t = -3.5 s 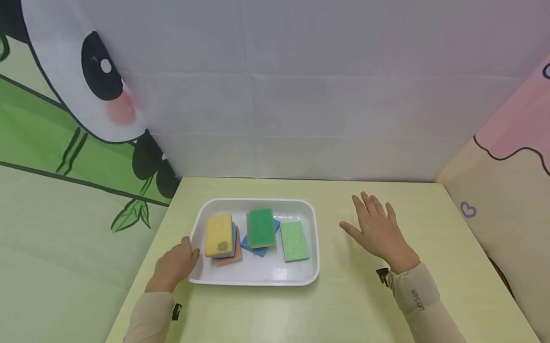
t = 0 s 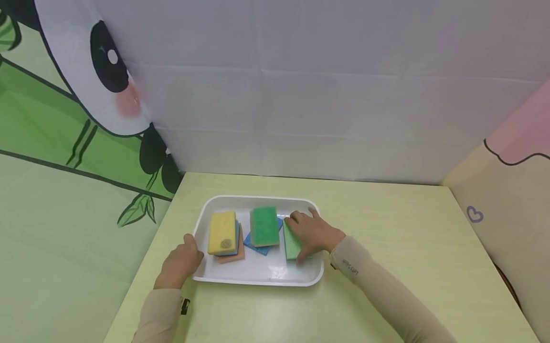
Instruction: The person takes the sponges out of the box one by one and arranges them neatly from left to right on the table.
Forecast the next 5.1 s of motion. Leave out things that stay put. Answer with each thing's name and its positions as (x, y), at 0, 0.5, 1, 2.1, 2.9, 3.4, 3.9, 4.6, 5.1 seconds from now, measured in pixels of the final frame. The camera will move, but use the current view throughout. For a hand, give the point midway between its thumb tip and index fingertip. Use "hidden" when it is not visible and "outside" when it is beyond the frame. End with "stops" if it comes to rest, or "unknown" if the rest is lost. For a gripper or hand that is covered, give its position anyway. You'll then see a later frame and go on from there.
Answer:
light green cellulose sponge: (297, 239) (297, 232) (330, 219) (351, 213) (346, 224) (349, 218) stops
right hand: (283, 240) (286, 232) (316, 220) (337, 211) (334, 222) (324, 216) (308, 206) (270, 215) (253, 226)

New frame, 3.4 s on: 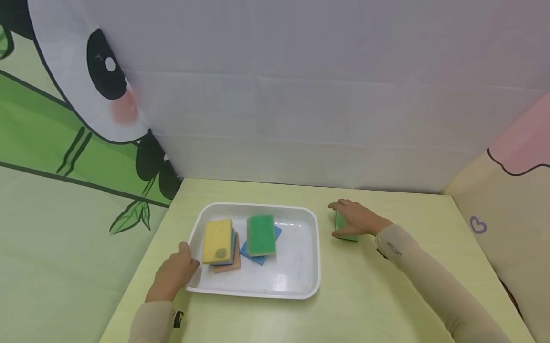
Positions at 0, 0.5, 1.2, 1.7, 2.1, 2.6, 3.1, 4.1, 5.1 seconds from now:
dark green scouring sponge: (261, 235) (261, 235) (261, 235) (261, 232) (260, 235) (257, 238) (274, 233) (348, 222) (378, 228)
right hand: (323, 220) (306, 211) (267, 220) (250, 231) (248, 234) (246, 236) (261, 231) (333, 218) (363, 224)

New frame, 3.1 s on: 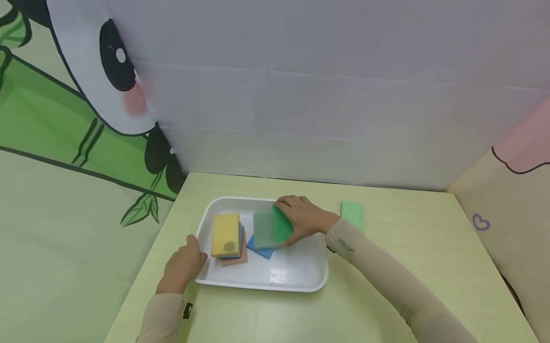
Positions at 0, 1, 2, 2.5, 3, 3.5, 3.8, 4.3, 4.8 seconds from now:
dark green scouring sponge: (285, 224) (358, 212) (385, 218) (383, 210) (383, 215) (380, 219) stops
left hand: (191, 250) (197, 251) (196, 251) (202, 249) (200, 250) (198, 249) (196, 249) stops
right hand: (271, 222) (341, 209) (369, 215) (367, 210) (368, 215) (362, 212) (350, 207) (306, 213) (262, 224)

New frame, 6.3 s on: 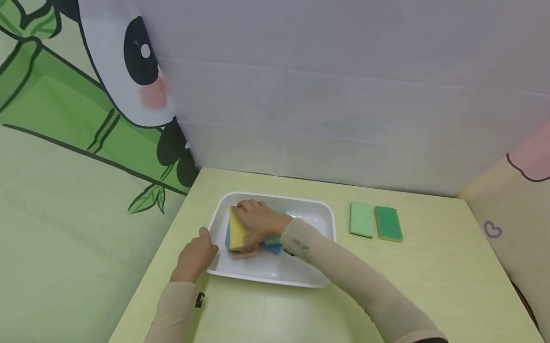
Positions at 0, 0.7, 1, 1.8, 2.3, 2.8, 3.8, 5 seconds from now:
yellow sponge with dark spot: (242, 230) (288, 222) (317, 222) (390, 240) (418, 244) (421, 232) hidden (412, 237)
left hand: (203, 242) (201, 243) (198, 244) (191, 246) (194, 246) (201, 245) (210, 242) (206, 242)
right hand: (230, 228) (276, 219) (305, 220) (374, 234) (402, 238) (404, 231) (379, 211) (281, 218)

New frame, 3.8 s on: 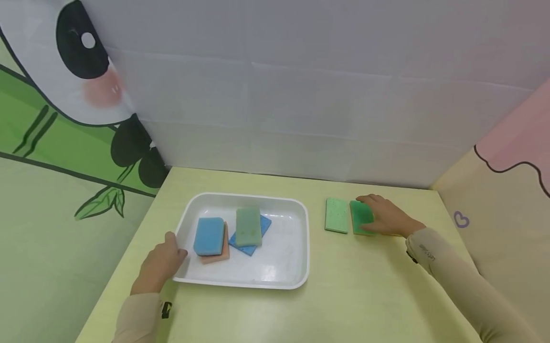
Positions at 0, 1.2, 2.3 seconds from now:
gray-green sponge: (248, 227) (248, 227) (237, 237)
left hand: (172, 248) (167, 248) (153, 251)
right hand: (349, 213) (247, 223) (219, 237)

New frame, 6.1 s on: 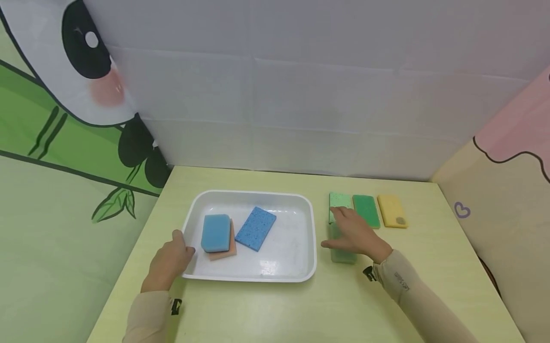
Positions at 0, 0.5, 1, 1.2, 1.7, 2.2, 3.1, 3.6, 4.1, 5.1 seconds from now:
flat blue cellulose sponge: (256, 229) (256, 229) (256, 229) (256, 229) (259, 221) (262, 219) (271, 221) (303, 218) (340, 227) (372, 255)
right hand: (319, 225) (294, 224) (261, 219) (253, 221) (249, 221) (252, 219) (259, 222) (292, 218) (327, 226) (359, 254)

